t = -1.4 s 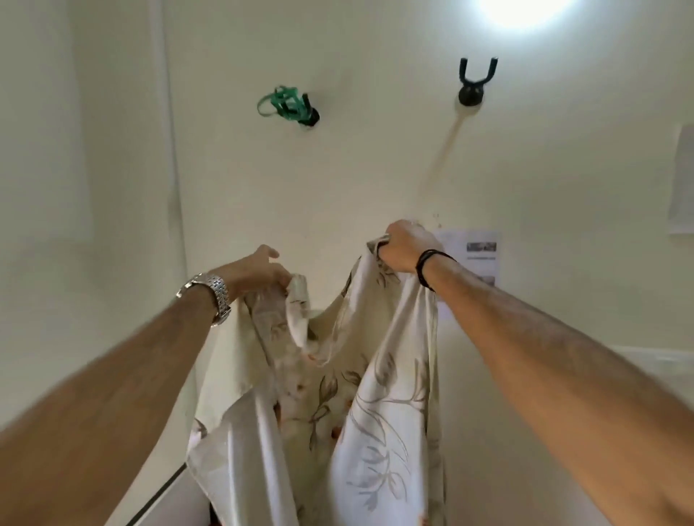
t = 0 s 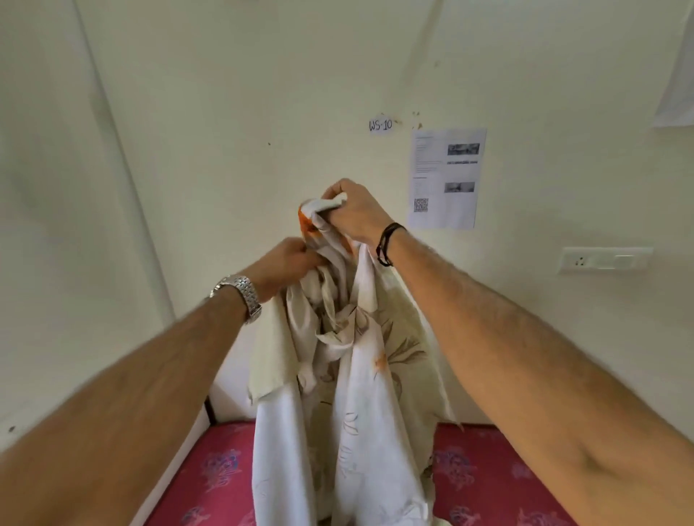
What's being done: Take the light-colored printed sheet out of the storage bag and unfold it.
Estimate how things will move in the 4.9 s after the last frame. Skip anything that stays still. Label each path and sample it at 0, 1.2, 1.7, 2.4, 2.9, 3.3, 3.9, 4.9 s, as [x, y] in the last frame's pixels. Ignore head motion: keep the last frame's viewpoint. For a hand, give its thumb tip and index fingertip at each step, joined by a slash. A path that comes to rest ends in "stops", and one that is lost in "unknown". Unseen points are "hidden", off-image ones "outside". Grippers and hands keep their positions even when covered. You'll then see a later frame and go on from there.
light floral printed sheet: [342, 374] [301, 427] [245, 432] [249, 386] [264, 379] [235, 261] [214, 409] outside
left hand: [324, 261]/[330, 261] [212, 346]/[223, 311] [194, 276]/[196, 293] [234, 262]/[225, 275] [181, 333]/[181, 347] [131, 165]/[134, 158] [114, 402]/[130, 389] outside
right hand: [317, 215]/[325, 204] [358, 311]/[361, 319] [308, 444]/[319, 438] [283, 376]/[289, 383] [325, 283]/[332, 277] [286, 125]/[296, 117] [261, 387]/[259, 390] outside/[217, 514]

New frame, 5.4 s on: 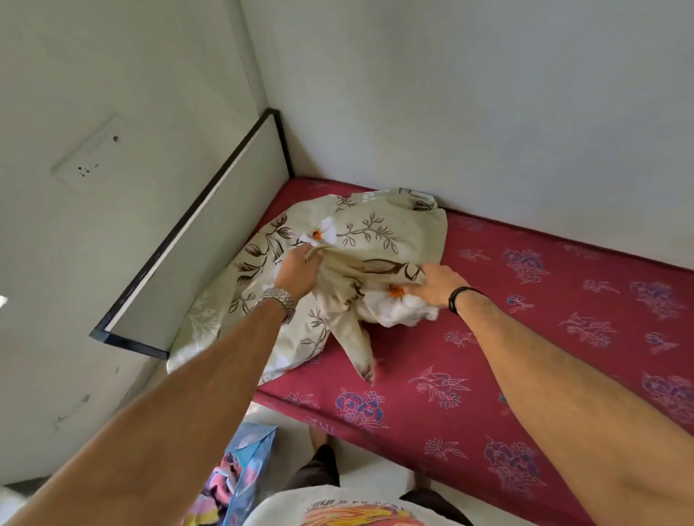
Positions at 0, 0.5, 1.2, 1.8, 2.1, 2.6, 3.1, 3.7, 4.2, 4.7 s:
light floral printed sheet: [331, 271] [358, 282] [492, 461] [679, 525] outside outside outside outside outside outside
left hand: [318, 251]/[317, 265] [507, 228]/[505, 210] [552, 446]/[557, 451] outside outside outside outside outside outside outside
right hand: [402, 286]/[407, 278] [444, 311]/[453, 304] [602, 423]/[587, 387] outside outside outside outside outside outside outside

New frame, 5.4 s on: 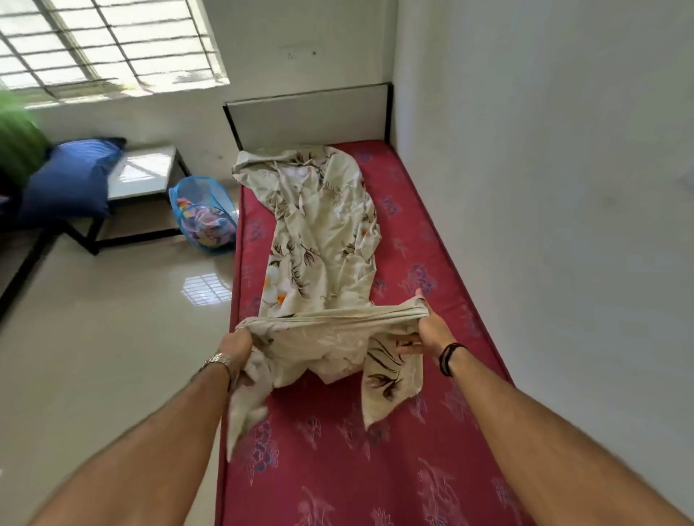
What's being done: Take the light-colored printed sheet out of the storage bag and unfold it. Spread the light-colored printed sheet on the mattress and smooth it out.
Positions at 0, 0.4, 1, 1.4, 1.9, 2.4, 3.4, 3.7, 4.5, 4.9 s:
light floral printed sheet: [322, 271] [357, 105] [311, 213] [350, 337] [323, 379] [342, 388] [388, 351] [336, 318] stops
left hand: [245, 336]/[246, 346] outside [188, 288]/[185, 267] [201, 458]/[203, 441] outside outside/[377, 509] outside [468, 481]/[473, 480] [131, 345]/[142, 347] [134, 264]/[144, 265]
right hand: [414, 307]/[406, 296] outside [443, 223]/[429, 190] [430, 426]/[410, 418] [412, 489]/[397, 490] [408, 522]/[404, 515] outside [520, 496]/[507, 485] [187, 345]/[185, 347] [190, 268]/[183, 268]

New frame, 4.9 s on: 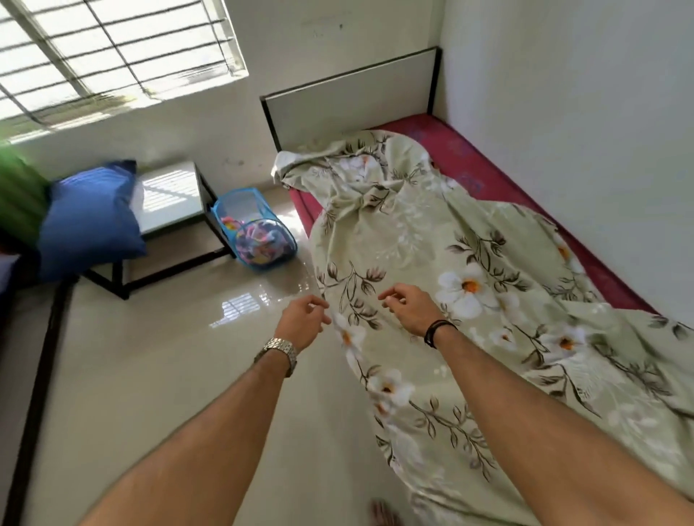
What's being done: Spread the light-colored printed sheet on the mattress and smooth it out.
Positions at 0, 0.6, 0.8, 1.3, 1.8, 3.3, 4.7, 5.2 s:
light floral printed sheet: [455, 298] [455, 298] [455, 298] [379, 220] [371, 186] [394, 113] [382, 170] [393, 159]
left hand: [318, 310]/[329, 310] [297, 193]/[301, 194] [308, 193]/[316, 188] [286, 192]/[287, 189] [353, 153]/[358, 155] [409, 71]/[407, 74] [399, 139]/[402, 141] [405, 121]/[404, 122]
right hand: [389, 300]/[379, 301] [340, 208]/[337, 209] [330, 205]/[328, 204] [305, 206]/[307, 207] [377, 163]/[377, 164] [462, 99]/[467, 95] [430, 163]/[433, 161] [453, 140]/[457, 142]

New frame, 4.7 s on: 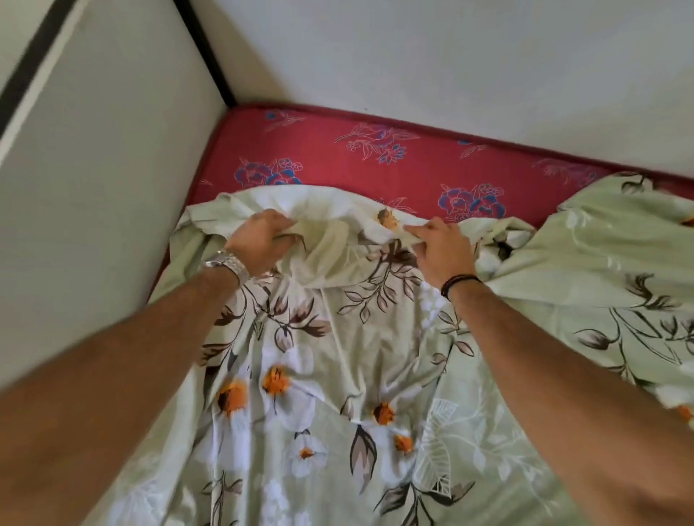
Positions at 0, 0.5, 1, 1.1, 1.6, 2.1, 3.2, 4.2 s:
light floral printed sheet: [380, 369] [345, 305] [327, 257] [325, 255] [332, 282] [324, 248] [313, 167] [274, 194]
red floral mattress: [401, 168] [401, 168] [465, 163] [464, 161] [469, 177] [452, 159] [452, 136] [426, 105]
left hand: [296, 241]/[296, 234] [235, 174]/[226, 170] [249, 154]/[238, 147] [246, 149]/[235, 143] [247, 175]/[232, 169] [242, 172]/[232, 169] [233, 152]/[235, 161] [204, 120]/[214, 99]
right hand: [416, 244]/[407, 229] [399, 153]/[398, 149] [382, 149]/[387, 134] [384, 142]/[391, 133] [396, 160]/[404, 157] [335, 152]/[343, 146] [295, 102]/[274, 95] [284, 110]/[266, 75]

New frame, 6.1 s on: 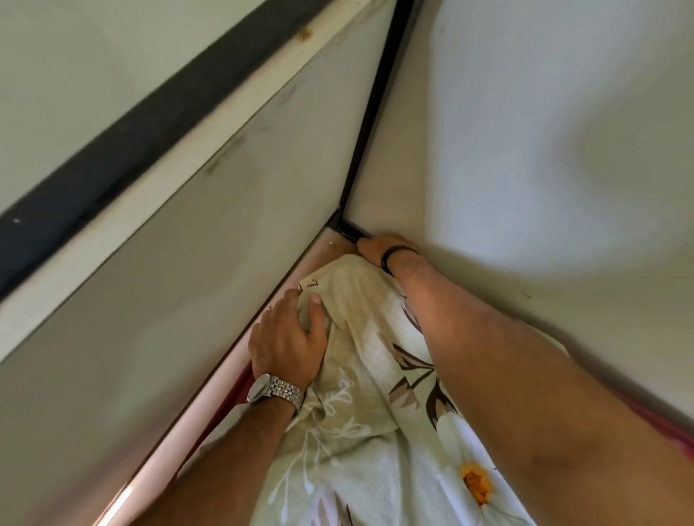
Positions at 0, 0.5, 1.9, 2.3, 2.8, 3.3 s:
light floral printed sheet: [374, 423] [437, 461] outside [497, 525] [529, 507] [499, 509]
red floral mattress: [656, 423] outside outside outside outside outside
left hand: [315, 296]/[302, 300] [366, 313]/[379, 269] [566, 486]/[565, 421] [622, 476]/[601, 412] [523, 366]/[509, 324] [544, 372]/[514, 356]
right hand: [355, 241]/[364, 248] [549, 339]/[541, 366] outside [621, 392]/[604, 383] [605, 378]/[592, 400] [587, 392]/[589, 403]

